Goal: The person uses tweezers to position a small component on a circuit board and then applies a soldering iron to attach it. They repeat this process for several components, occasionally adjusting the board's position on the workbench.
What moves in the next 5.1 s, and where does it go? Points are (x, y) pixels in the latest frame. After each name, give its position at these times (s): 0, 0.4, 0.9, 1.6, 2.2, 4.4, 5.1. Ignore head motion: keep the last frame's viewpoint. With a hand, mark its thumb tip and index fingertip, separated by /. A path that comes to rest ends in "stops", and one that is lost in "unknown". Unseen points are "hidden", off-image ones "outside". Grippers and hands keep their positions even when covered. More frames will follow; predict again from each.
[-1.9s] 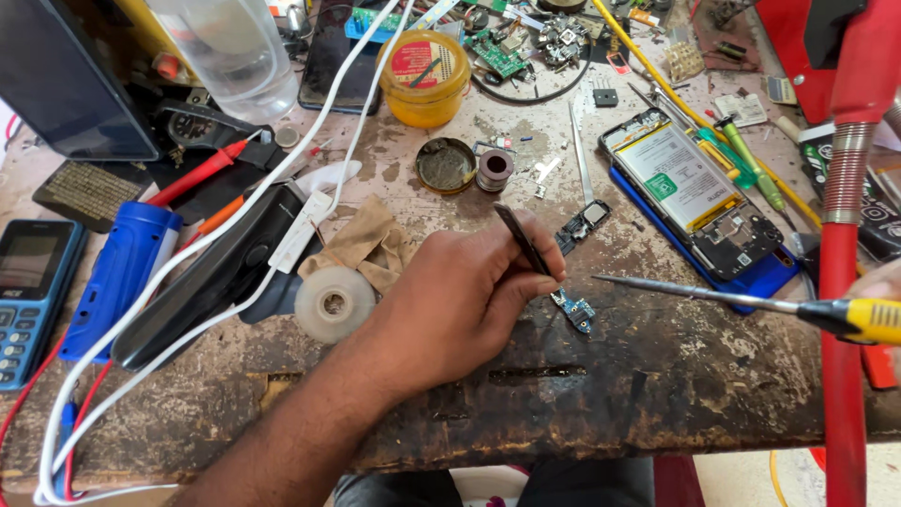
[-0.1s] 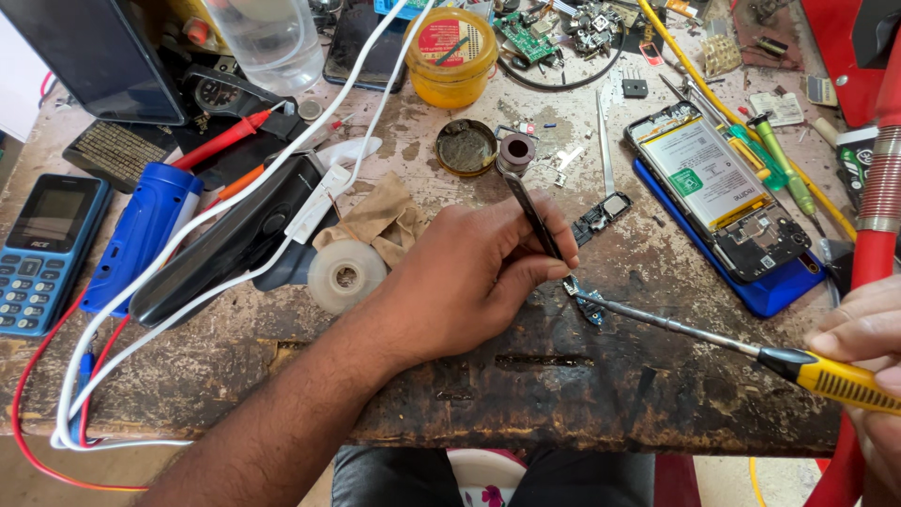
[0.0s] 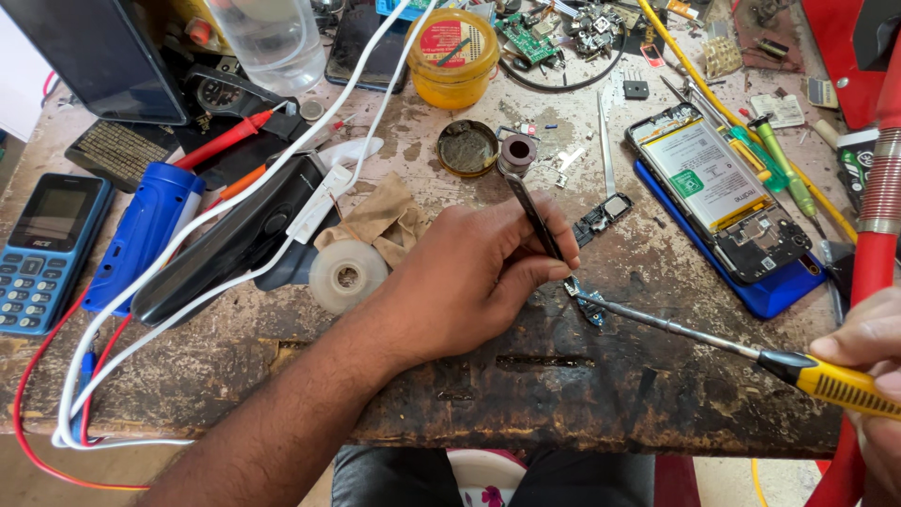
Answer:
yellow-handled soldering iron: (795, 369) (800, 361) (798, 357) (795, 348) (762, 338) (900, 267) (808, 243)
right hand: (840, 373)/(877, 367) (875, 382)/(891, 364) (885, 393)/(888, 356) (837, 339)/(864, 319) (852, 352)/(843, 320) outside/(886, 247) (896, 216)/(861, 231)

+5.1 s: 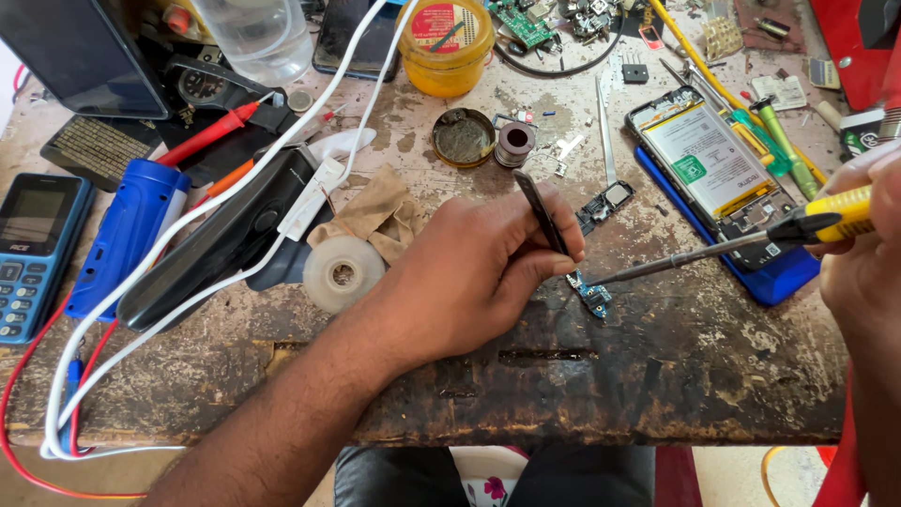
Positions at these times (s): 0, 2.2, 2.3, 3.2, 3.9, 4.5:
yellow-handled soldering iron: (805, 227) hidden (843, 244) (811, 212) (746, 143) (743, 144)

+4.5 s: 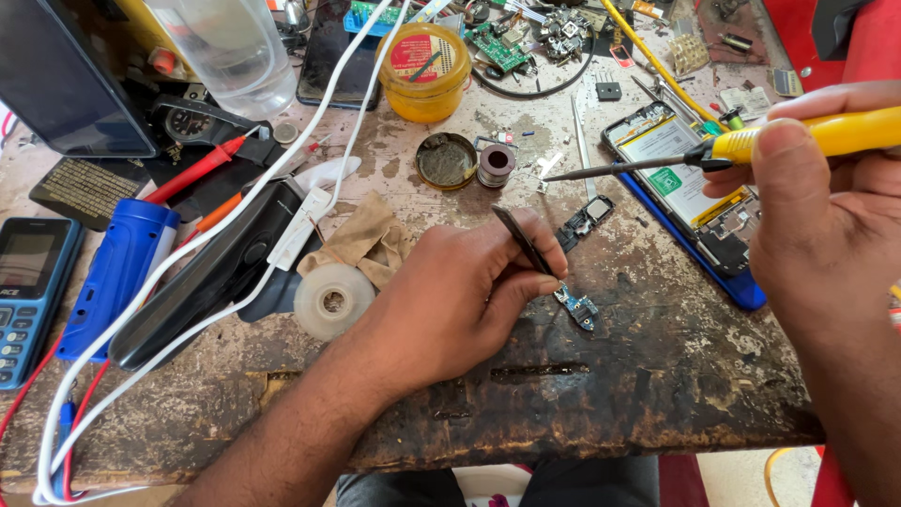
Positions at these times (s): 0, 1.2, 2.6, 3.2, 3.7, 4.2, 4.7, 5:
yellow-handled soldering iron: (718, 154) (776, 258) (780, 257) stops
metal tweezers: (528, 246) (536, 241) stops
right hand: (777, 137)/(786, 127) (869, 231)/(841, 245) (875, 227)/(842, 248) (877, 225)/(841, 242) (874, 231)/(841, 240) (870, 228)/(848, 238) (877, 225)/(847, 236) (878, 226)/(846, 241)

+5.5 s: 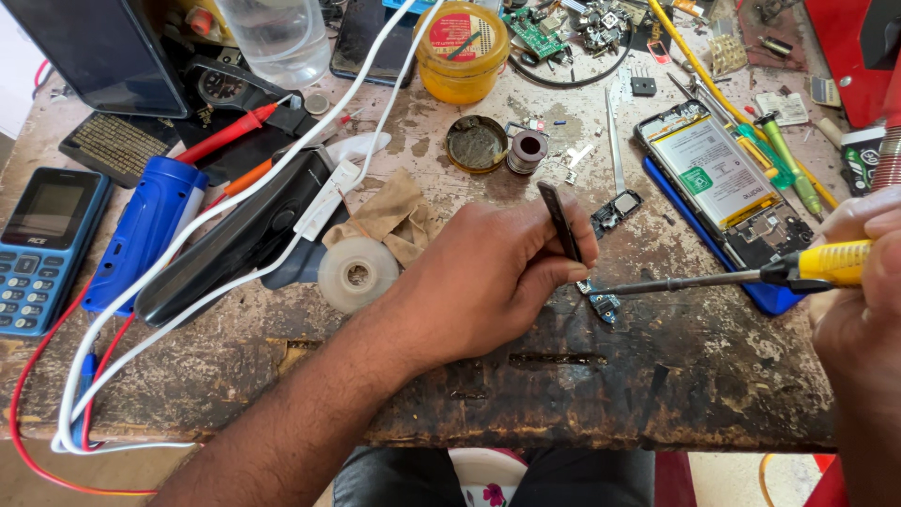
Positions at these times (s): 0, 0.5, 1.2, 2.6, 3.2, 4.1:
right hand: (895, 246)/(861, 259) (896, 247)/(864, 260) (889, 249)/(859, 261) (895, 248)/(857, 262) (898, 252)/(859, 265) (875, 264)/(858, 281)

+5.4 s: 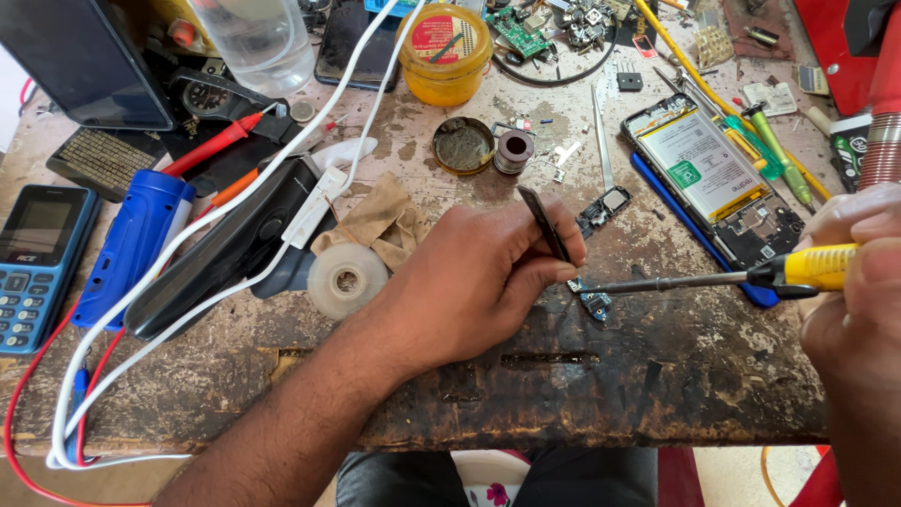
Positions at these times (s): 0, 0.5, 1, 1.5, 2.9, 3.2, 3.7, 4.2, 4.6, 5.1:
yellow-handled soldering iron: (784, 272) (776, 268) (774, 270) (773, 269) (897, 169) outside (894, 151) (898, 133) outside (722, 282)
metal tweezers: (548, 231) (545, 223) (547, 226) (544, 225) (596, 266) (576, 304) (519, 246) (486, 254) stops
small blue circuit board: (593, 301) (593, 301) (593, 301) (593, 301) (593, 301) (593, 301) (593, 301) (593, 301) (598, 315) (597, 338)
left hand: (561, 268)/(568, 250) (557, 266)/(560, 246) (557, 267)/(563, 248) (558, 265)/(564, 249) (597, 316)/(539, 263) (569, 334)/(534, 271) (506, 282)/(473, 222) (561, 300)/(522, 269) (574, 320)/(561, 305) (578, 344)/(577, 336)
right hand: (875, 255)/(851, 256) (872, 256)/(847, 256) (870, 262)/(843, 254) (870, 257)/(842, 255) (859, 214)/(842, 219) (851, 208)/(839, 212) (843, 202)/(838, 203) (834, 205)/(834, 202) (793, 217)/(806, 206) (630, 370)/(730, 342)

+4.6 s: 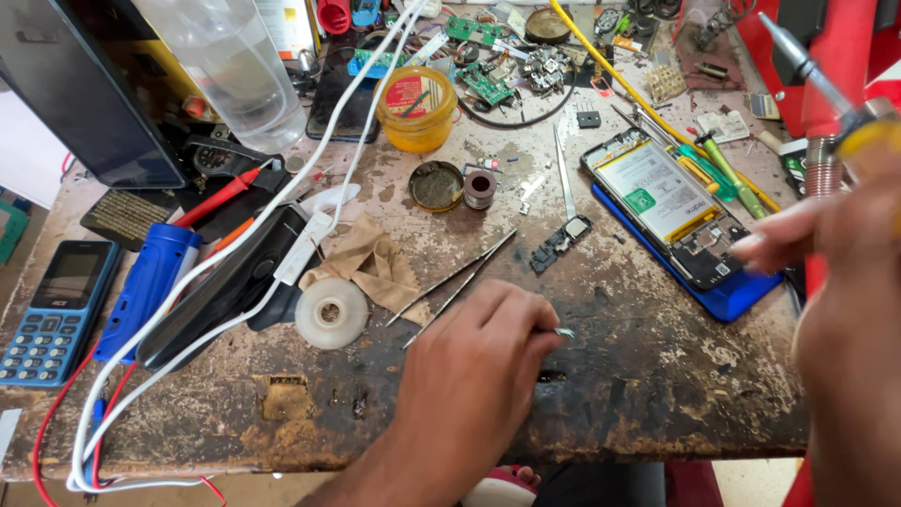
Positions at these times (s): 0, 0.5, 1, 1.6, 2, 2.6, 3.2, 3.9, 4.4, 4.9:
yellow-handled soldering iron: (866, 134) (695, 300) (699, 295) (694, 284) (765, 280) (745, 276) (634, 268) (761, 185) (736, 185) (753, 206)
small blue circuit board: (562, 334) (557, 356) (557, 347) (565, 341) (549, 333) (528, 323) stops
small solder wire spool: (479, 190) (479, 190) (479, 190) (479, 190) (479, 190) (479, 190) (471, 173) (556, 257) (520, 276) hidden
left hand: (558, 343)/(545, 328) (556, 365)/(551, 356) (559, 368)/(560, 355) (564, 370)/(558, 353) (538, 339)/(547, 333) (486, 218)/(482, 136) (480, 183)/(490, 147) (566, 301)/(591, 236) (544, 305)/(567, 272) (456, 196)/(446, 184)
right hand: (766, 234)/(778, 223) (616, 390)/(706, 358) (626, 373)/(724, 352) (622, 358)/(718, 335) (733, 341)/(776, 321) (738, 331)/(764, 312) (567, 360)/(610, 308) (626, 298)/(744, 251) (622, 296)/(738, 249) (640, 287)/(732, 258)

